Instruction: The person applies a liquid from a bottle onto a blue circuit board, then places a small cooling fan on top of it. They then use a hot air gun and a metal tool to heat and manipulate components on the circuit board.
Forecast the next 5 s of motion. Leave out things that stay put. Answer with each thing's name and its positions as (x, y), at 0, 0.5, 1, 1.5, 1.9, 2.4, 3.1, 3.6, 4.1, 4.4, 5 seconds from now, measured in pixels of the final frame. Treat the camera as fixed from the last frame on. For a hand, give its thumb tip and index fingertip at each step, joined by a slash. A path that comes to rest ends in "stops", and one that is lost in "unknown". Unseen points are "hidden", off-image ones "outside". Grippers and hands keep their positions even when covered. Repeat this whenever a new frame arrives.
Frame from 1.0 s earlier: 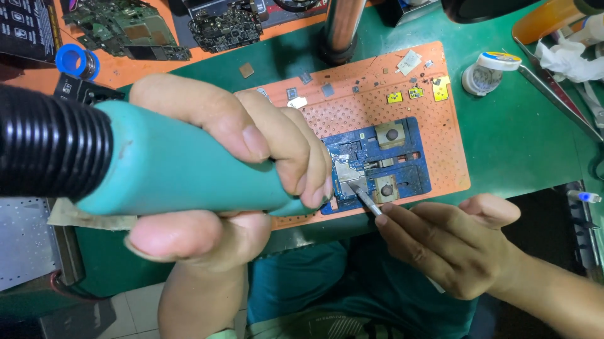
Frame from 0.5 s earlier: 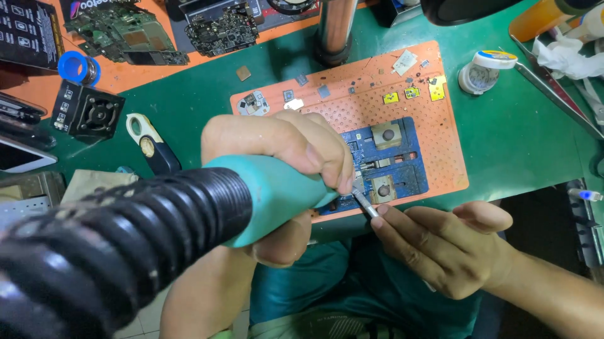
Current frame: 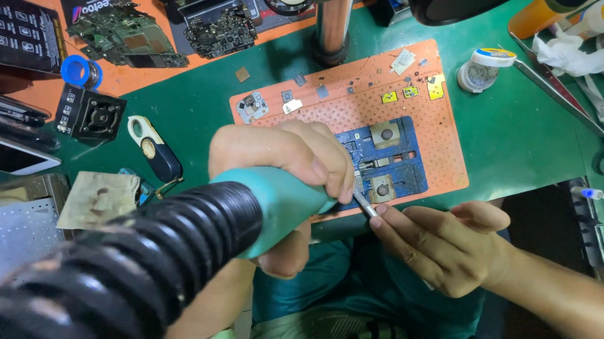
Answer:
teal hot air gun with black hose: (276, 202) (267, 202) (275, 195) (334, 200) (339, 197) (322, 193) (337, 196) (334, 200) (255, 200) (217, 197) (266, 201)
metal craft knife: (372, 212) (372, 213) (372, 213) (373, 213) (373, 212) (372, 214) (375, 214) (375, 213) (389, 212) (405, 208) (381, 211)
left hand: (290, 267)/(311, 180) (263, 272)/(304, 176) (302, 243)/(313, 168) (361, 262)/(368, 174) (367, 251)/(372, 170) (353, 252)/(352, 169) (365, 242)/(361, 171) (357, 255)/(359, 173) (245, 276)/(293, 167) unknown
right hand: (403, 233)/(382, 223) (400, 233)/(382, 221) (393, 234)/(378, 224) (403, 236)/(379, 221) (400, 236)/(379, 220) (404, 238)/(378, 219) (405, 239)/(381, 220) (401, 238)/(380, 220) (391, 222)/(387, 213) (399, 212)/(393, 208) (395, 236)/(388, 221)

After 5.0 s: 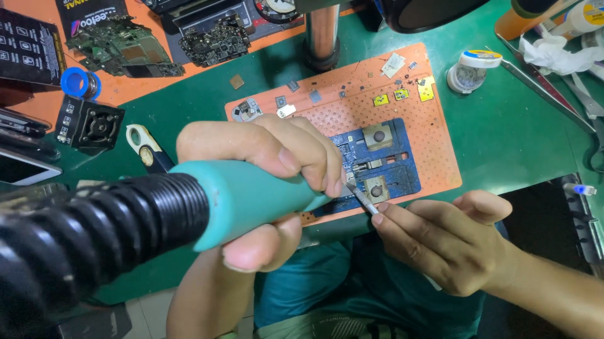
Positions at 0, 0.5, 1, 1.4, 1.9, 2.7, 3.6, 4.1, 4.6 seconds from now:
teal hot air gun with black hose: (247, 196) (181, 177) (196, 169) (270, 195) (267, 203) (189, 192) (246, 189) (263, 190) (267, 177)
metal craft knife: (374, 210) (399, 199) (381, 205) (379, 208) (379, 208) (381, 203) (363, 209) stops
right hand: (387, 234)/(381, 219) (392, 209)/(386, 198) (397, 225)/(390, 208) (400, 235)/(386, 217) (404, 229)/(388, 215) (379, 209)/(369, 197) (388, 228)/(373, 217) (398, 229)/(371, 217) (401, 222)/(371, 214)

